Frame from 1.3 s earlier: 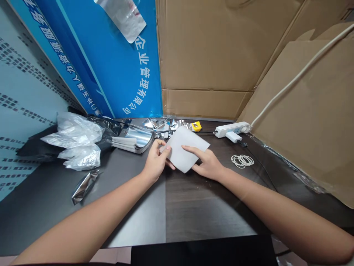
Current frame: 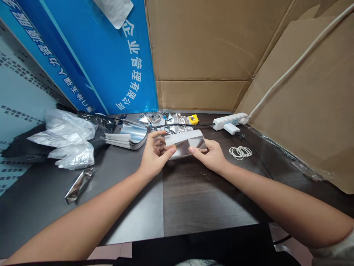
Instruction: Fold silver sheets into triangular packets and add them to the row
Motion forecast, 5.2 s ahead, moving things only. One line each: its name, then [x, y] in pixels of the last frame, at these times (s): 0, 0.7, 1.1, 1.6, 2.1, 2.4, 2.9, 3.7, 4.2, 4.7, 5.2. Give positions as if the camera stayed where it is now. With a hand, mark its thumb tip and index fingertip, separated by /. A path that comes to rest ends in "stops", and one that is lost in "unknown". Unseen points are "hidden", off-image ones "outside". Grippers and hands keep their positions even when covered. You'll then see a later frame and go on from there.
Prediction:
silver foil sheet with white back: [185, 144] [185, 156] [183, 164] [182, 167] [182, 168] [182, 168] [182, 169] [177, 158] [173, 156] [174, 162] [176, 165]
left hand: [177, 148]/[166, 134] [184, 156]/[178, 157] [183, 152]/[176, 156] [182, 151]/[177, 156] [181, 152]/[176, 157] [180, 152]/[175, 158] [181, 152]/[176, 158] [176, 144]/[171, 149] [171, 142]/[166, 147] [170, 149]/[167, 152] [180, 168]/[173, 164]
right hand: [188, 148]/[194, 152] [186, 151]/[191, 132] [183, 157]/[181, 145] [181, 162]/[178, 148] [182, 155]/[182, 151] [182, 155]/[185, 155] [185, 150]/[189, 158] [180, 161]/[187, 166] [179, 168]/[182, 162] [185, 169]/[178, 165] [183, 173]/[174, 153]

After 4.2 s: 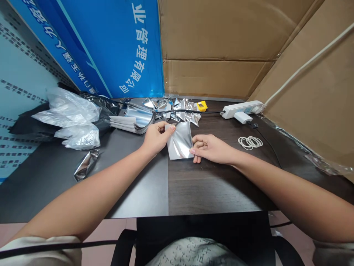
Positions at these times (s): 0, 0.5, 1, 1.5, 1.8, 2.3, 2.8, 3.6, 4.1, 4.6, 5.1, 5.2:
silver foil sheet with white back: [180, 141] [179, 148] [181, 151] [180, 149] [180, 148] [184, 150] [185, 151] [189, 150] stops
left hand: [178, 126]/[172, 132] [176, 134]/[172, 138] [185, 154]/[178, 150] [181, 158]/[183, 144] [177, 157]/[181, 145] [178, 158]/[179, 154] [180, 161]/[177, 162] [187, 160]/[178, 155] [186, 160]/[178, 144] [181, 153]/[176, 154] [181, 156]/[178, 154] [181, 155]/[180, 153]
right hand: [186, 153]/[188, 148] [190, 156]/[183, 152] [188, 159]/[180, 139] unknown

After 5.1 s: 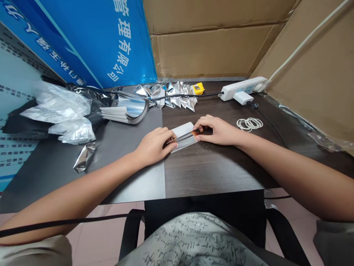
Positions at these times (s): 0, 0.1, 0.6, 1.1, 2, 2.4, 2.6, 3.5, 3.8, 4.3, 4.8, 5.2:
silver foil sheet with white back: [184, 137] [184, 136] [183, 138] [181, 141] stops
left hand: [176, 143]/[172, 142] [176, 143]/[175, 141] [172, 149]/[179, 145] [174, 157]/[181, 148] [169, 158]/[182, 152] [168, 156]/[179, 153] [169, 156]/[178, 155] [169, 157]/[180, 157] [169, 157]/[180, 157] [169, 157]/[180, 157] [169, 157]/[180, 158] [170, 159]/[178, 160]
right hand: [195, 138]/[194, 134] [196, 137]/[193, 135] [196, 133]/[191, 134] [191, 144]/[186, 146] [191, 154]/[182, 148] [185, 158]/[180, 147] [183, 159]/[180, 148] [183, 161]/[181, 150] [183, 160]/[181, 150] [184, 160]/[181, 150] [184, 160]/[182, 150] [184, 157]/[181, 145]

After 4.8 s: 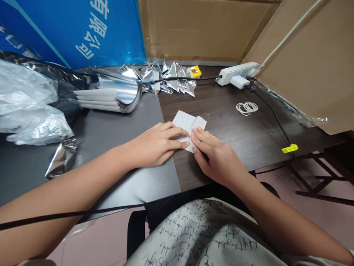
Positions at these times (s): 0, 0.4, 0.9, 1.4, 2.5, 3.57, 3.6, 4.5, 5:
left hand: [178, 147]/[188, 146] [180, 148]/[188, 149] [180, 148]/[187, 149] [179, 149]/[187, 150] [176, 146]/[188, 146] [178, 132]/[181, 134] [177, 129]/[180, 135] [192, 133]/[196, 133] [191, 144]/[195, 141]
right hand: [195, 147]/[189, 138] [195, 144]/[189, 131] [195, 146]/[187, 131] [194, 147]/[188, 130] [194, 132]/[184, 123] [192, 135]/[179, 128] [192, 135]/[180, 129] [196, 134]/[190, 130] [198, 135]/[189, 129]

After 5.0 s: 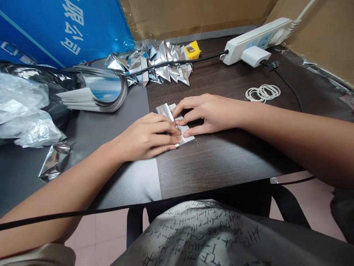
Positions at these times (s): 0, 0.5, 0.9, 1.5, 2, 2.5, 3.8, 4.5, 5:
silver foil sheet with white back: [175, 125] [176, 125] [176, 124] [175, 124] [173, 126] [173, 126] [173, 125] [175, 136] [176, 135]
left hand: [175, 148]/[181, 144] [176, 148]/[184, 144] [177, 148]/[185, 145] [178, 148]/[177, 147] [169, 146]/[172, 147] [161, 124]/[163, 123] [173, 151]/[172, 152] [157, 133]/[164, 132] [152, 122]/[160, 121]
right hand: [185, 136]/[178, 128] [184, 136]/[181, 128] [184, 136]/[182, 130] [182, 135]/[180, 129] [177, 139]/[174, 135] [178, 137]/[177, 137] unknown

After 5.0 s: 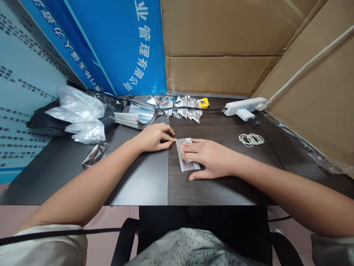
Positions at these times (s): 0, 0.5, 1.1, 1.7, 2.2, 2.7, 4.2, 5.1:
silver foil sheet with white back: [188, 154] [181, 202] [188, 149] [187, 153] stops
left hand: [171, 142]/[176, 143] [174, 142]/[177, 141] [189, 145]/[177, 149] [188, 149]/[183, 152] [188, 150]/[184, 146] [187, 148]/[183, 146] [185, 142]/[178, 147] [188, 141]/[174, 150]
right hand: [188, 178]/[185, 162] [183, 208]/[182, 211] [187, 143]/[196, 146] [189, 150]/[193, 152] [188, 151]/[193, 151] [188, 149]/[193, 150] [186, 147]/[193, 151] [187, 140]/[194, 145]

